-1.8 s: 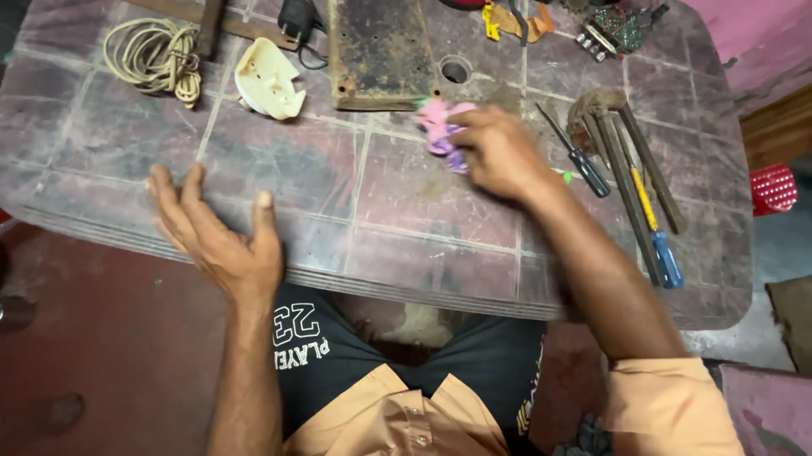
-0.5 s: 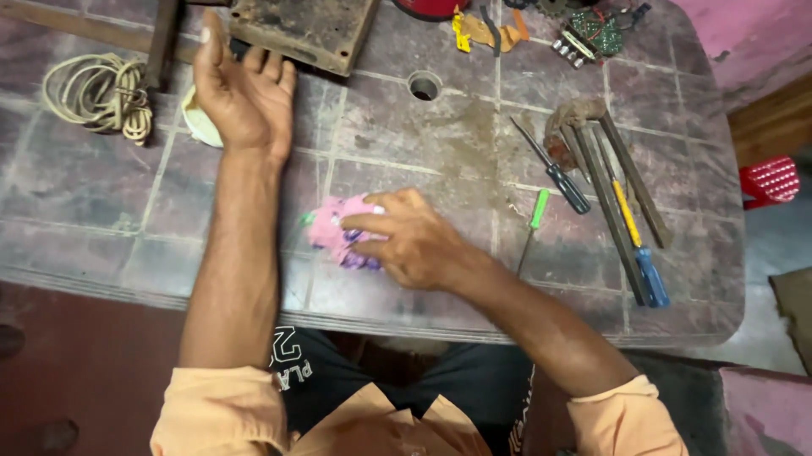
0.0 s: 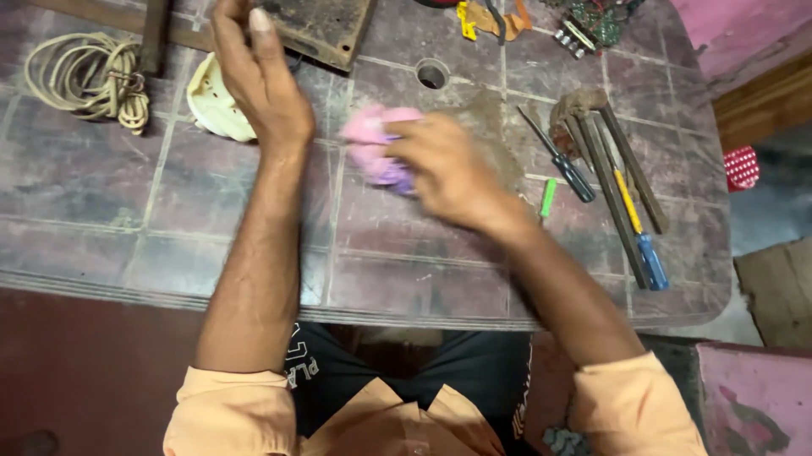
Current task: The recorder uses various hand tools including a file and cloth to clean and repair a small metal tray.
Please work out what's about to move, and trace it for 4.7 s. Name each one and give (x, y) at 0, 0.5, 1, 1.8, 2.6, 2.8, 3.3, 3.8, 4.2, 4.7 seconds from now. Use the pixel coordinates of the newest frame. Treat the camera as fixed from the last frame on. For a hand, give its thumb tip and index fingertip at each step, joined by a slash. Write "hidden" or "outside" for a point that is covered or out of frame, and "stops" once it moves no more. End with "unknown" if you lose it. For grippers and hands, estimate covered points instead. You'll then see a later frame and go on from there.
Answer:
pink and purple cloth: (378, 146) (398, 94) (388, 79) (465, 101) (452, 142) (475, 145) (462, 162) (490, 129) (412, 50) (525, 75)
rusty metal tray: (317, 25) (295, 16) (293, 26) (310, 19) stops
left hand: (258, 20)/outside (258, 33)/(253, 6) (258, 36)/(272, 28) (345, 67)/(335, 58) (563, 257)/(596, 235) (555, 268)/(576, 246) (551, 225)/(554, 199) (398, 85)/(392, 69) (398, 78)/(402, 66) (407, 84)/(405, 75)
right hand: (411, 167)/(389, 150) (412, 126)/(392, 106) (399, 100)/(390, 83) (483, 124)/(472, 101) (470, 153)/(459, 138) (491, 155)/(479, 140) (479, 182)/(473, 168) (501, 144)/(490, 134) (436, 78)/(411, 49) (526, 100)/(524, 81)

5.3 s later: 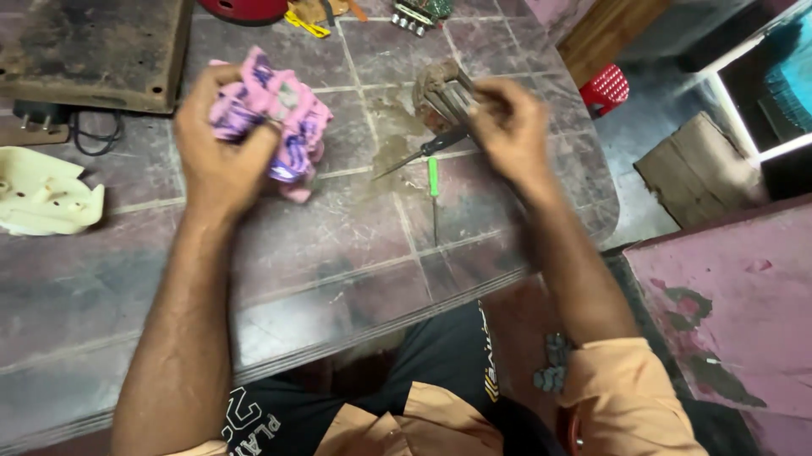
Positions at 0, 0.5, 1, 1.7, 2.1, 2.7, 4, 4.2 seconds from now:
pink and purple cloth: (270, 120) (259, 173) (139, 107) (166, 113) (197, 116) (212, 144) (188, 144) (195, 144)
claw hammer: (447, 104) (477, 111) (292, 137) (277, 226) stops
blue and yellow screwdriver: (497, 176) (497, 176) (497, 176) (509, 158) (407, 180) (247, 268) stops
flat metal file: (467, 86) (467, 86) (467, 86) (467, 86) (467, 86) (479, 102) (271, 146) (265, 156)
left hand: (271, 122)/(254, 89) (262, 148)/(236, 130) (97, 86)/(58, 59) (117, 96)/(114, 94) (158, 98)/(156, 96) (188, 128)/(181, 122) (171, 118)/(149, 102) (175, 116)/(158, 109)
right hand: (470, 106)/(475, 84) (497, 133)/(503, 128) (327, 186)/(325, 166) (506, 174)/(520, 155) (414, 200)/(412, 182) (476, 117)/(493, 98) (318, 179)/(316, 154) (283, 198)/(272, 165)

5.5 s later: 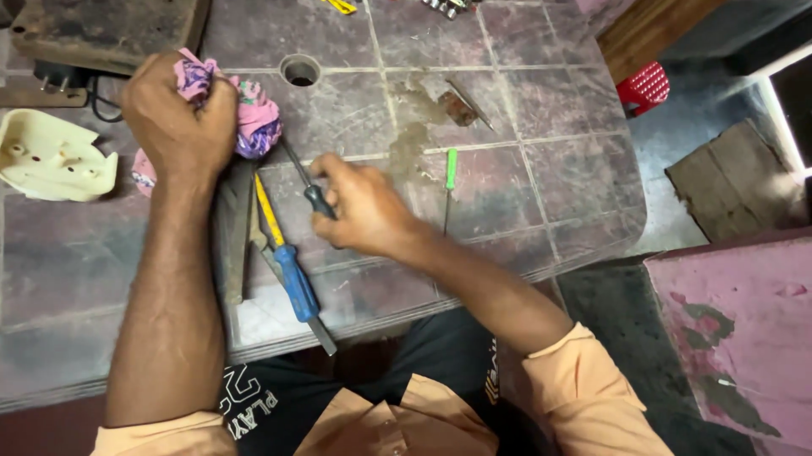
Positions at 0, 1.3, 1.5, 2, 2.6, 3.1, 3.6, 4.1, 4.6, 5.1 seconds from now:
pink and purple cloth: (241, 111) (254, 128) (255, 129) (256, 133) (246, 115) (242, 112) (231, 108) (226, 100) (209, 74) (312, 85)
black-handled screwdriver: (311, 190) (286, 214) stops
small green screwdriver: (449, 187) (449, 187) (449, 187) (449, 187) (449, 187) (439, 174) (431, 164) (346, 134) (280, 134) (276, 129)
small rusty metal piece: (457, 108) (470, 97) (472, 96) (458, 115) (374, 136) (288, 157) (288, 157) (288, 157) (288, 157) hidden
long rusty nail: (469, 104) (469, 104) (469, 104) (439, 104) (362, 128) (297, 148) (297, 148) (297, 148) hidden hidden
left hand: (208, 92)/(203, 95) (243, 110)/(230, 101) (240, 110)/(228, 104) (242, 111)/(227, 103) (218, 90)/(207, 99) (207, 90)/(202, 96) (201, 82)/(187, 84) (194, 70)/(177, 81) (172, 41)/(159, 50) (288, 118)/(238, 38)
right hand: (323, 213)/(320, 172) (478, 96)/(479, 77) (480, 99)/(477, 86) (459, 124)/(465, 116) (332, 133)/(322, 116) (372, 153)/(379, 137) (435, 163)/(441, 140) (372, 131)/(351, 105) (283, 142)/(292, 108) (321, 100)/(312, 70)

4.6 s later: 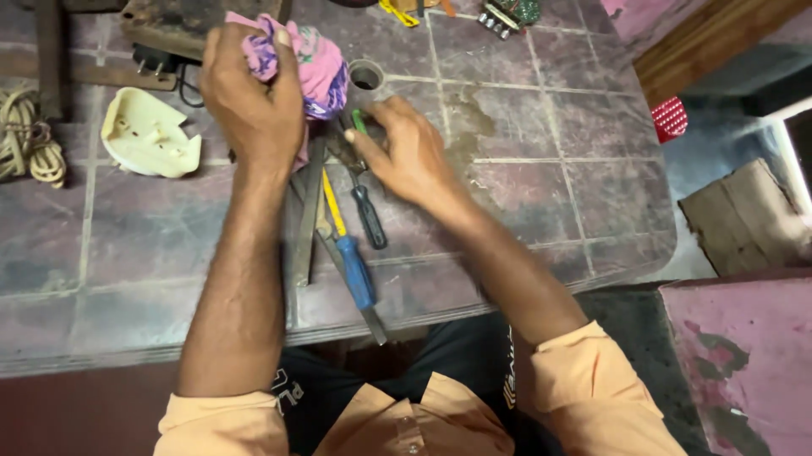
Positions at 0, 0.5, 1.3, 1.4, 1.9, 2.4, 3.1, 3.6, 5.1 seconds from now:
pink and purple cloth: (304, 66) (399, 86) (466, 75) (465, 92) (479, 69) (453, 138) (411, 158) (420, 179) (567, 146)
left hand: (279, 33)/(265, 39) (374, 115)/(352, 36) (370, 164)/(377, 139) (367, 164)/(374, 138) (370, 164)/(376, 135) (366, 163)/(376, 133) (359, 154)/(359, 122) (357, 154)/(361, 117) (368, 150)/(382, 116)
right hand: (352, 137)/(363, 106) (400, 102)/(395, 73) (485, 78)/(464, 58) (488, 103)/(467, 80) (492, 81)/(479, 53) (471, 146)/(441, 133) (432, 160)/(401, 148) (439, 184)/(407, 167) (574, 151)/(576, 127)

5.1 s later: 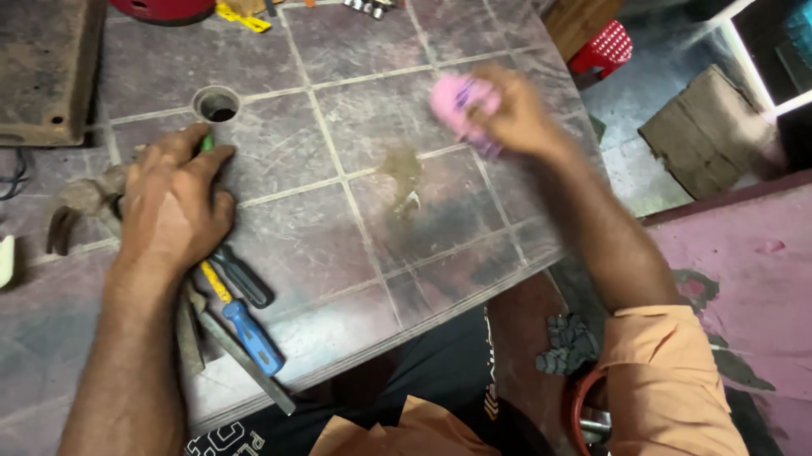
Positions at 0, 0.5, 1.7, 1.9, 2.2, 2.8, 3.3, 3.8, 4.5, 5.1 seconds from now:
pink and purple cloth: (463, 106) (473, 30) (585, 153) (541, 156) (440, 175) (427, 264) (515, 126) (439, 110) (432, 80) (434, 80)
rusty metal tray: (44, 66) (44, 66) (44, 66) (44, 66) (44, 66) (44, 66) (44, 66) (44, 66) outside outside
left hand: (223, 193)/(226, 147) (230, 191)/(236, 148) (229, 188)/(234, 142) (237, 187)/(239, 146) (234, 184)/(238, 137) (233, 194)/(231, 142) (235, 194)/(232, 146) (219, 200)/(215, 155) (112, 139)/outside outside
right hand: (471, 110)/(467, 81) (474, 36)/(477, 25) (589, 149)/(598, 140) (547, 160)/(555, 158) (457, 172)/(458, 159) (451, 276)/(422, 261) (523, 128)/(519, 112) (451, 110)/(457, 94) (435, 79)/(436, 74) (437, 77)/(439, 69)

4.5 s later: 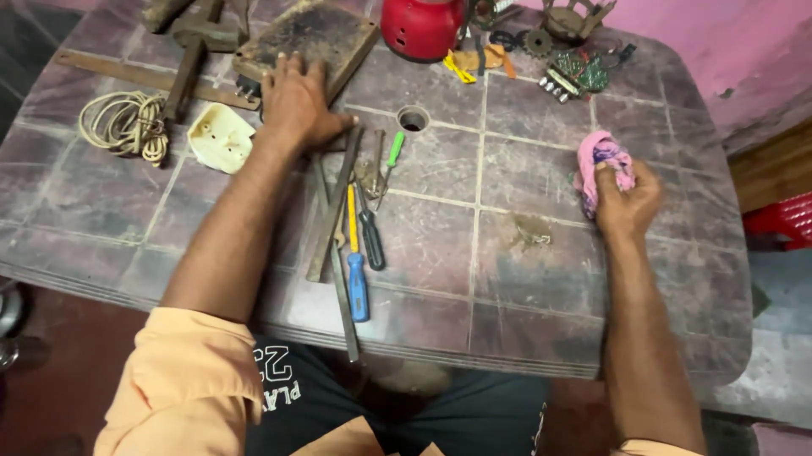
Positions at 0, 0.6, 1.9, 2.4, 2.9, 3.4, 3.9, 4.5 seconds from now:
pink and purple cloth: (601, 165) (603, 166) (608, 148) (545, 177) (530, 267) (533, 201) (521, 265) (509, 357)
rusty metal tray: (308, 51) outside (489, 449) (479, 403) (496, 402) (495, 400) (495, 400) (490, 408)
left hand: (353, 120)/(321, 55) (258, 8)/outside outside/(421, 426) (445, 449)/(442, 388) (468, 451)/(464, 387) outside/(460, 386) (458, 455)/(461, 382) (461, 452)/(465, 386)
right hand: (604, 165)/(607, 161) (607, 165)/(611, 159) (621, 142)/(631, 132) (559, 190)/(538, 170) (560, 289)/(525, 266) (553, 219)/(536, 191) (545, 286)/(513, 261) (527, 373)/(502, 354)

